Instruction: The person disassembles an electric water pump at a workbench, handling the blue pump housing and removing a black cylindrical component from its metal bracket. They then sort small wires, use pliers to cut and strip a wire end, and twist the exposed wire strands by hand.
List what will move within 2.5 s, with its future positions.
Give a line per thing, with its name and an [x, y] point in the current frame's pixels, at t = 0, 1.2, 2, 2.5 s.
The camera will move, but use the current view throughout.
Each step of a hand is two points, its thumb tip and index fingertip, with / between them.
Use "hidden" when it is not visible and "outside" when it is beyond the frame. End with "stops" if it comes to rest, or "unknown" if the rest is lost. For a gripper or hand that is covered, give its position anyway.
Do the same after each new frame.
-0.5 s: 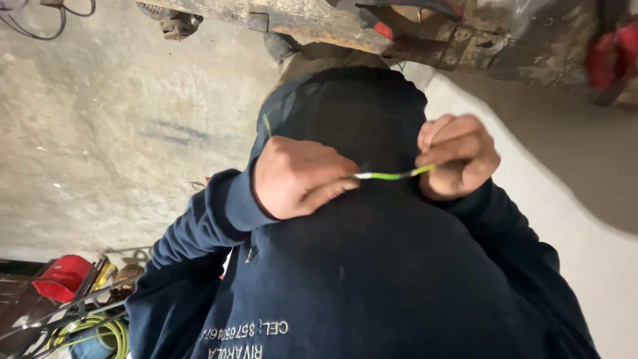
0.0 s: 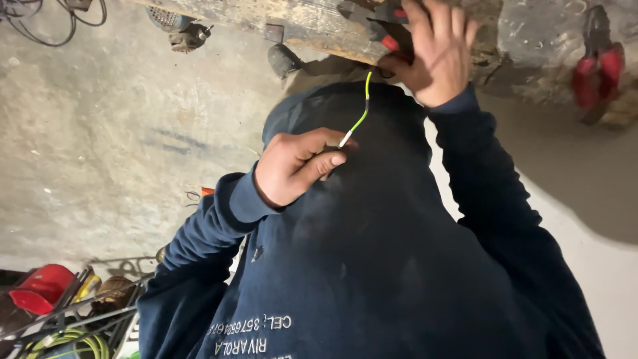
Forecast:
green and yellow wire: [348, 137] [367, 202] [360, 146] hidden
left hand: [342, 160]/[351, 148] [323, 211]/[302, 201] [331, 172]/[347, 155] [353, 153]/[365, 131]
right hand: [388, 58]/[411, 4] [415, 199]/[447, 189] [402, 121]/[393, 101] [369, 162]/[385, 153]

